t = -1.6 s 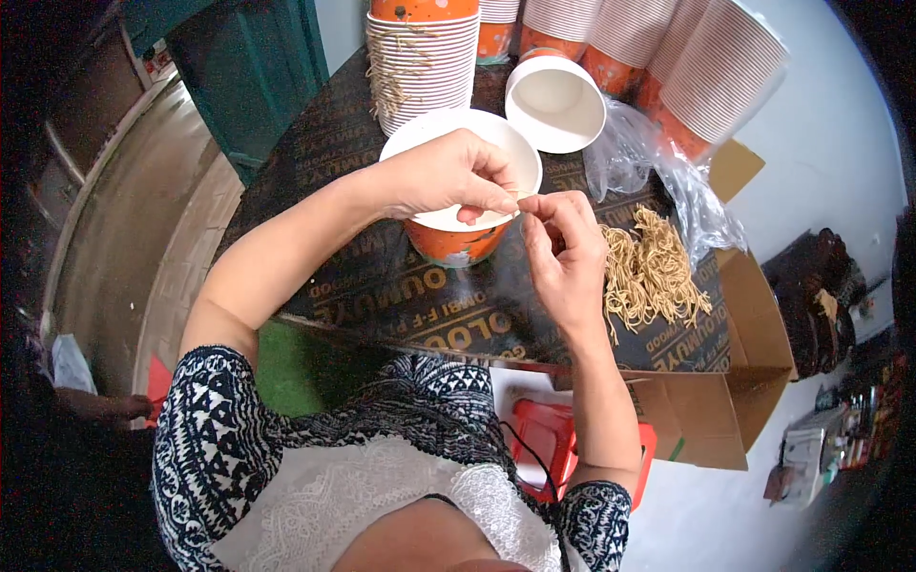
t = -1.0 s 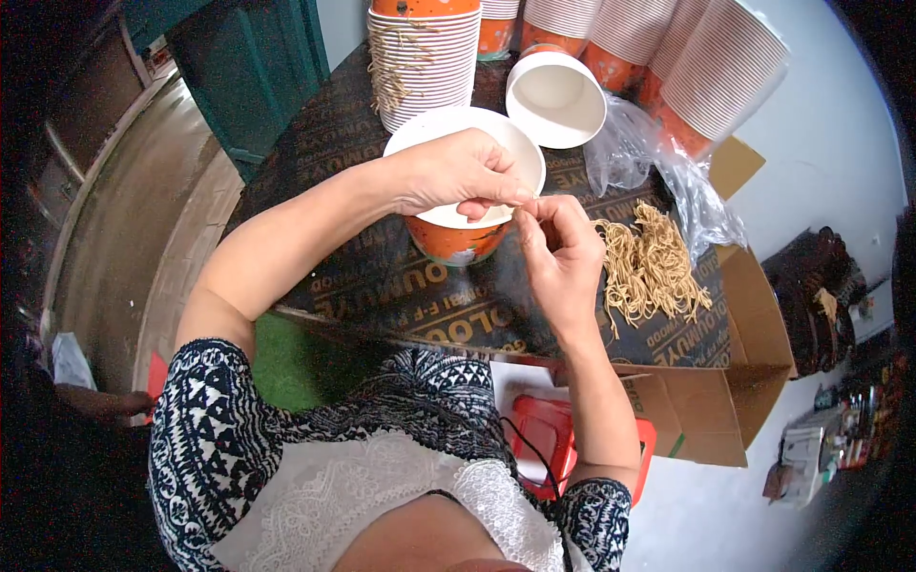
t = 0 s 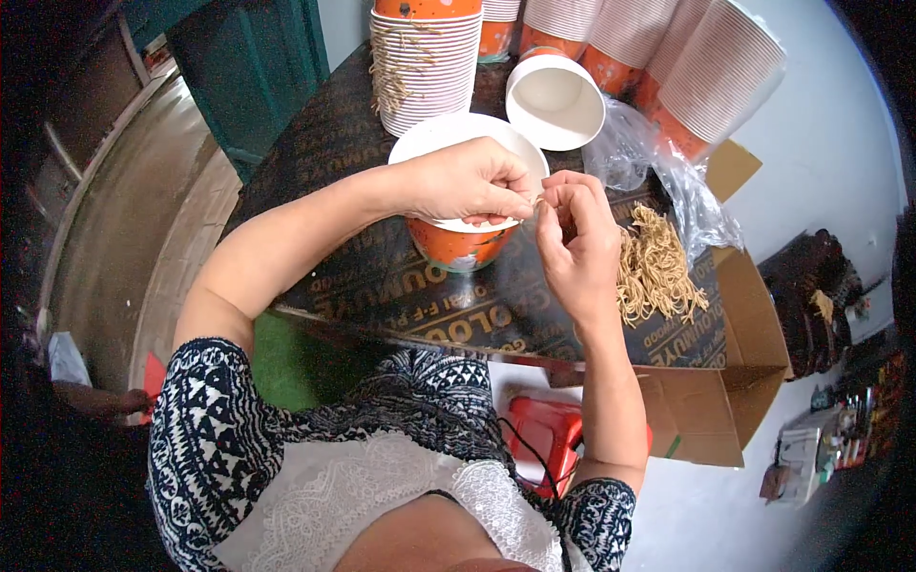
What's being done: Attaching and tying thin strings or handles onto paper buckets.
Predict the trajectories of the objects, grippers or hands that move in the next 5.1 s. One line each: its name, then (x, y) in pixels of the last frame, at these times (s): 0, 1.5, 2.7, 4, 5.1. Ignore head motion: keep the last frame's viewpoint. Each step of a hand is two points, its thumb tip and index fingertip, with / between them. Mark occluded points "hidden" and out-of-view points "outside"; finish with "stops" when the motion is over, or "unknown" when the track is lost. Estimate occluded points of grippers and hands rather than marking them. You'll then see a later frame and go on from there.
thin tan string: (540, 199) (550, 226) (523, 258) (526, 206) (533, 212)
left hand: (527, 215)/(515, 219) (499, 209)/(506, 210) (528, 222)/(514, 227) (530, 239)/(526, 237) (523, 233)/(523, 222)
right hand: (543, 208)/(550, 201) (578, 255)/(579, 252) (538, 281)/(537, 287) (538, 218)/(539, 209) (546, 229)/(543, 210)

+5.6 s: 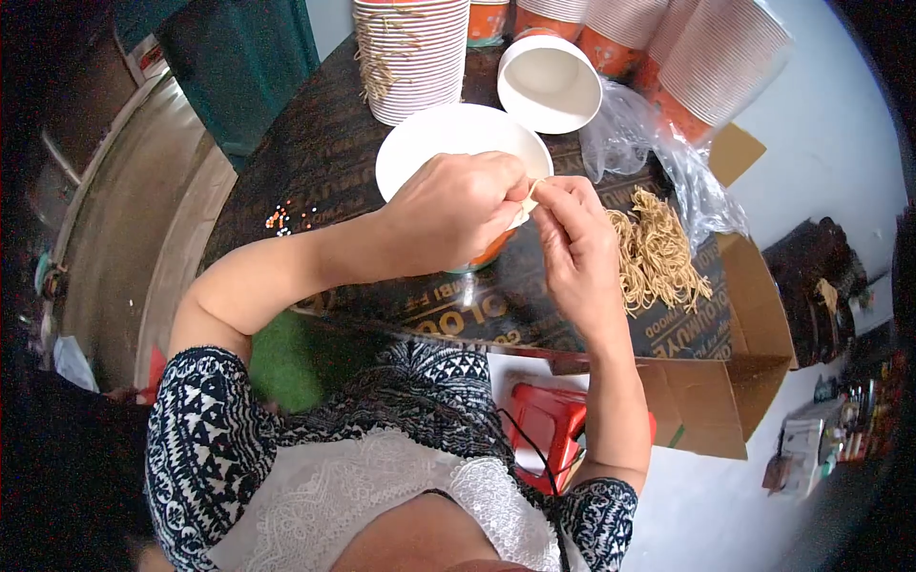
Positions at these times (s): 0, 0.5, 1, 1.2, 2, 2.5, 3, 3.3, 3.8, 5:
thin tan string: (531, 194) (527, 218) (527, 218) (525, 217) (522, 220) (517, 220) (540, 243) (540, 251) (554, 252) (535, 236)
left hand: (516, 203)/(516, 194) (518, 214)/(514, 208) (507, 193)/(507, 186) (508, 210)/(510, 202) (521, 213)/(520, 205) (506, 219)/(510, 208) (502, 214)/(498, 209) (499, 208)/(489, 211) (387, 165)/(396, 157) (519, 297)/(520, 289)
right hand: (542, 212)/(533, 190) (536, 229)/(542, 220) (540, 239)/(540, 226) (539, 223)/(542, 220) (530, 227)/(533, 218) (535, 218)/(522, 224) (544, 252)/(548, 240) (561, 282)/(562, 280) (565, 317)/(562, 311) (553, 272)/(556, 251)

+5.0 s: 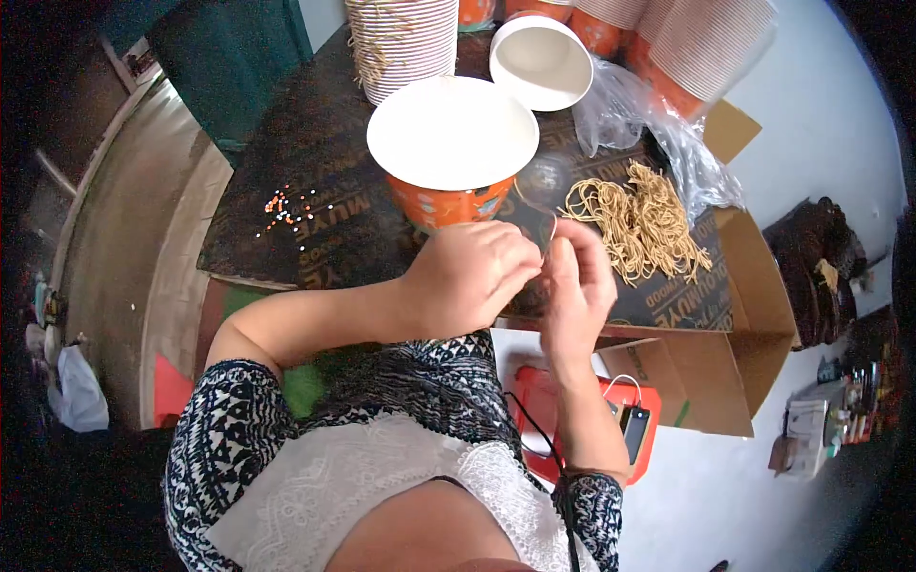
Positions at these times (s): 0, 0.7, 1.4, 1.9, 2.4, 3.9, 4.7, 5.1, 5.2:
orange and white paper bucket: (452, 157) (441, 154) (443, 175) (444, 180) (445, 177) (456, 176) stops
thin tan string: (541, 210) (499, 200) (490, 217) (490, 220) (500, 218) (515, 164) (522, 182) (520, 197) (520, 200)
left hand: (528, 272)/(530, 264) (419, 186)/(417, 177) (440, 174)/(451, 163) (471, 222)/(478, 219) (460, 186)/(452, 196) (508, 193)/(508, 192) (519, 185)/(514, 184) stops
right hand: (561, 245)/(562, 225) (495, 237)/(494, 234) (486, 238)/(492, 244) (486, 235)/(490, 238) (514, 238)/(516, 223) (518, 139)/(508, 124) (533, 185)/(542, 183) (534, 214)/(541, 211) (528, 219)/(535, 215)

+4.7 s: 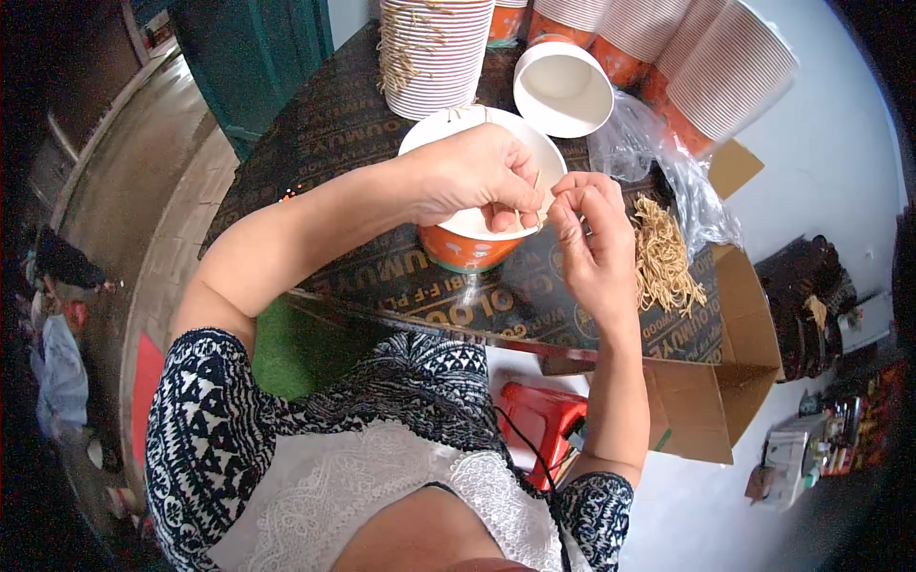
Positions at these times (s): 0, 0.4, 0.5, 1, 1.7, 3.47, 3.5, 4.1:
left hand: (539, 210)/(533, 208) (540, 213)/(537, 208) (540, 213)/(538, 209) (545, 211)/(543, 208) (551, 212)/(547, 208) (557, 217)/(567, 190) (557, 215)/(567, 189) (542, 215)/(561, 196)
right hand: (552, 211)/(560, 210) (550, 239)/(557, 238) (543, 243)/(550, 240) (546, 232)/(559, 228) (554, 225)/(566, 221) (558, 227)/(559, 207) (559, 227)/(559, 208) (557, 221)/(558, 217)

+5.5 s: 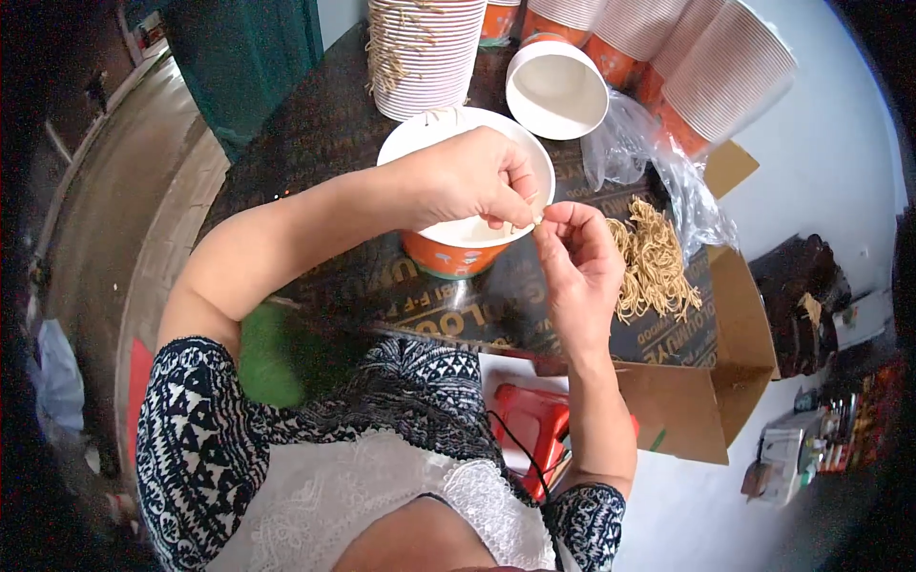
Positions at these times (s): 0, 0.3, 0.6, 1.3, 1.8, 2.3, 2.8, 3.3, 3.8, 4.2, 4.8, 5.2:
thin tan string: (538, 217) (533, 217) (531, 217) (524, 214) (530, 204) (526, 224) (517, 231) (516, 234) (502, 225) (505, 247) (514, 252) (505, 253)
left hand: (526, 227)/(522, 213) (529, 221)/(525, 209) (537, 221)/(526, 214) (521, 231)/(526, 209) (520, 210)/(528, 193) (527, 215)/(528, 205) (522, 178)/(502, 190) (515, 219)/(511, 224) (501, 227)/(517, 209) (485, 255)/(486, 242) (505, 250)/(508, 235) (493, 246)/(498, 234)
right hand: (539, 229)/(545, 213) (540, 230)/(553, 212) (535, 231)/(549, 211) (528, 237)/(536, 231) (540, 227)/(535, 219) (535, 234)/(537, 231) (532, 268)/(535, 262) (525, 238)/(530, 236) (511, 243)/(515, 243) (522, 242)/(526, 241) (517, 265)/(519, 256) (526, 254)/(514, 255)

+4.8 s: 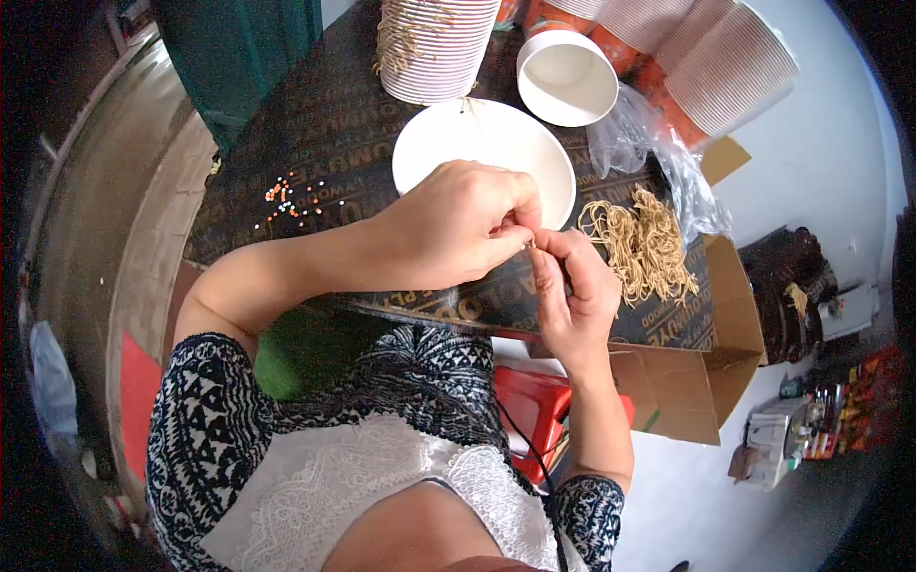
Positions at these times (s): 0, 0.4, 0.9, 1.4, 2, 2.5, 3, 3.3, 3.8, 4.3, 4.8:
orange and white paper bucket: (481, 183) (477, 189) (476, 188) (490, 190) (249, 84) outside outside outside outside stops
orange and white paper bucket: (567, 77) (567, 77) (567, 77) (567, 77) (567, 77) (567, 77) (567, 77) (567, 77) (559, 86) (542, 85) (537, 92)
left hand: (523, 239)/(525, 224) (510, 235)/(517, 224) (500, 242)/(500, 233) (418, 134)/(389, 130) (269, 30)/(267, 25) outside outside outside (545, 55)/(550, 49) (521, 65)/(536, 51) (501, 77)/(533, 53)
right hand: (533, 252)/(535, 245) (541, 243)/(529, 244) (547, 237)/(542, 237) (553, 264)/(546, 253) (565, 305)/(559, 297) (570, 312)/(567, 306) (569, 312)/(563, 306) (566, 313)/(563, 306) (569, 310)/(563, 305) stops

